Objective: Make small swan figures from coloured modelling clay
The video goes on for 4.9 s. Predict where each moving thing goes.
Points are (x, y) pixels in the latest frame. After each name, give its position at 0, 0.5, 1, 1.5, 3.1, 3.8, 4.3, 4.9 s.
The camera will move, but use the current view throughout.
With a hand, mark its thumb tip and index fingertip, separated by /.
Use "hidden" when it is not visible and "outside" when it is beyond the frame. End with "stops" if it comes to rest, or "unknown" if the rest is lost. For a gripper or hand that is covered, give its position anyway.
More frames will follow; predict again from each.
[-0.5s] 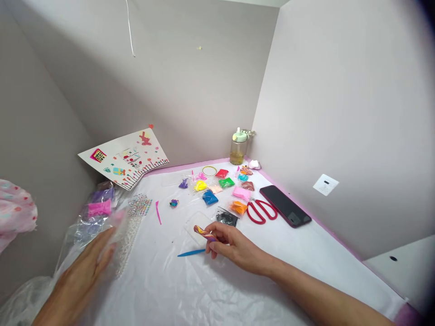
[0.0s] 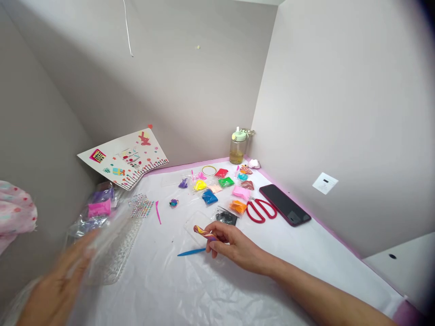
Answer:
striped clay roll with purple end: (206, 235) (225, 225) (233, 223) (224, 230) (218, 252) (220, 250) (220, 247) (220, 231)
clear phone case: hidden hidden (214, 250) (153, 262) (87, 305) (91, 304) stops
clear phone case: (117, 249) (117, 249) (117, 249) (117, 249) (117, 249) (127, 237) (158, 236) (199, 234)
right hand: (208, 244)/(206, 241) (214, 229)/(212, 229) (215, 231)/(212, 229) (209, 238)/(205, 237) (204, 268)/(203, 274) (206, 266)/(204, 271) (205, 261)/(203, 267) (205, 238)/(215, 240)

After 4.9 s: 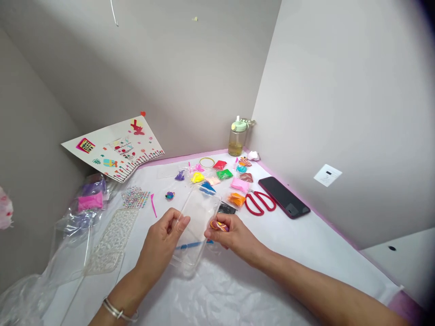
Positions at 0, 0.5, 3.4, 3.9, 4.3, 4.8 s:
striped clay roll with purple end: (218, 225) (227, 217) (209, 283) (208, 281) (207, 268) (203, 240)
blue sculpting tool: (192, 244) (192, 244) (192, 244) (190, 244) (187, 243) (183, 243)
clear phone case: (195, 231) (201, 219) (136, 256) (149, 261) (161, 265) (181, 273)
small clear phone case: hidden hidden (174, 266) (153, 244) stops
left hand: (188, 216)/(183, 229) (173, 247)/(179, 225) (168, 304)/(178, 266) unknown
right hand: (202, 233)/(212, 235) (210, 222)/(208, 220) (205, 304)/(188, 270) (203, 303)/(192, 276) (202, 284)/(195, 265) (204, 241)/(199, 243)

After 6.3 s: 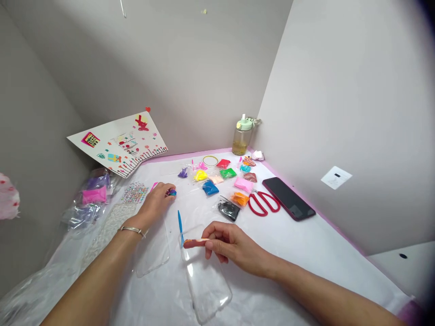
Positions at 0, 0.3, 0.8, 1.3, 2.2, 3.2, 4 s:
striped clay roll with purple end: (197, 243) (218, 227) (217, 228) (207, 222) (218, 215) (207, 234) (204, 247)
multicoloured clay ball: (171, 192) (175, 212) (158, 237) (174, 246) (185, 241) (187, 254) (191, 260)
left hand: (180, 192)/(178, 189) (176, 208)/(177, 210) (151, 235)/(160, 221) (176, 243)/(184, 241) (187, 229)/(192, 234) (202, 244)/(206, 245) (208, 253)/(206, 250)
right hand: (205, 240)/(206, 245) (214, 214)/(210, 227) (214, 218)/(209, 231) (208, 235)/(207, 235) (212, 221)/(210, 221) (209, 241)/(201, 234) (208, 269)/(200, 246)

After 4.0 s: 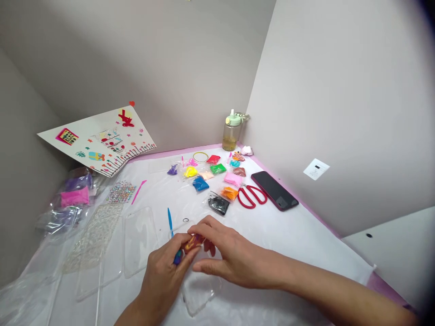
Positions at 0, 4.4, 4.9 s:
multicoloured clay ball: (179, 256) hidden (181, 227)
left hand: (197, 248)/(195, 245) (179, 205)/(198, 198) (178, 221)/(183, 207)
right hand: (196, 263)/(188, 242) (146, 249)/(141, 192) (179, 238)/(173, 222)

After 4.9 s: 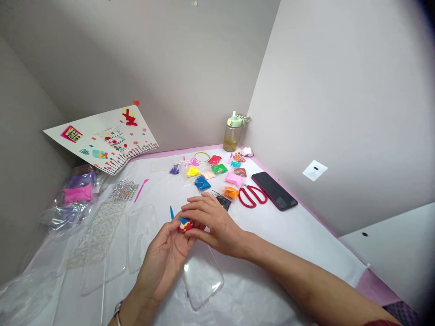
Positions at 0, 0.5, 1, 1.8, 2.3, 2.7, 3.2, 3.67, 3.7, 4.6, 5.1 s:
multicoloured clay ball: (186, 224) (190, 221) (192, 220) (192, 218) (187, 225) (192, 210) (191, 226) (187, 226) stops
left hand: (183, 218)/(188, 204) (188, 221)/(186, 216) (187, 220)/(187, 219) (183, 228)/(187, 220) (181, 227)/(180, 231) (166, 214)/(166, 217) (187, 229)/(191, 223) (188, 229)/(194, 218) (189, 229)/(194, 217) (188, 223)/(185, 222) (189, 222)/(188, 218)
right hand: (184, 234)/(178, 219) (189, 230)/(185, 217) (188, 227)/(186, 220) (189, 225)/(188, 217) (185, 233)/(186, 225) (196, 210)/(189, 204) (189, 227)/(191, 221) (187, 224)/(191, 223) (187, 223)/(192, 223) outside (308, 315)/(303, 314)

